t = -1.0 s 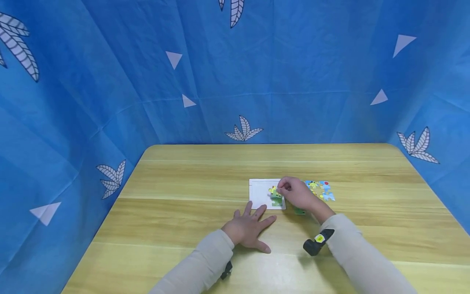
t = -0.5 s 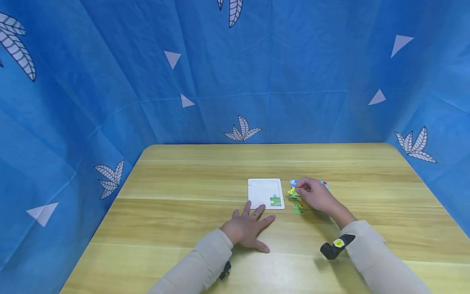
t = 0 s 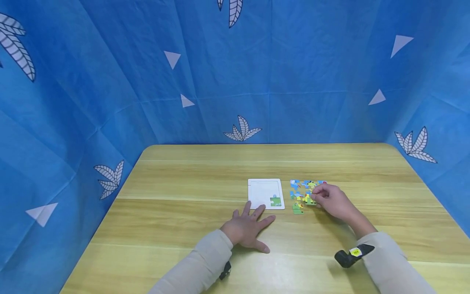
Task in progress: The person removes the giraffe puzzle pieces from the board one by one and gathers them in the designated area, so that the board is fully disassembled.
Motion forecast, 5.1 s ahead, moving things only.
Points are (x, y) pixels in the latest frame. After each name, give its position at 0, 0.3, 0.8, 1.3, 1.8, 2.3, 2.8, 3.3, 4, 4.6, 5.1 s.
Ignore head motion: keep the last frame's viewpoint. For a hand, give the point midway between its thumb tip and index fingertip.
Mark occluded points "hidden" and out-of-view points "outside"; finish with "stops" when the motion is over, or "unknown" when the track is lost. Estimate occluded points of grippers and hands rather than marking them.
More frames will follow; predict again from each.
yellow and green giraffe puzzle piece: (309, 200) (313, 207) stops
right hand: (312, 195) (315, 203) (316, 205) (317, 206) (316, 204) (316, 204) (315, 200) (303, 197) (279, 195) stops

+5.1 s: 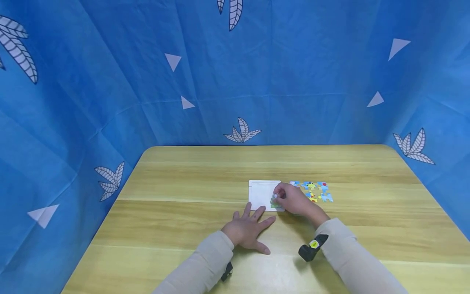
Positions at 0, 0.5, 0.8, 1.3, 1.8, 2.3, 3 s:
green corner puzzle piece with pale blue tab: (275, 202) (284, 200) (306, 197) (327, 204) (331, 212) stops
right hand: (276, 197) (285, 194) (305, 191) (325, 196) (329, 205) stops

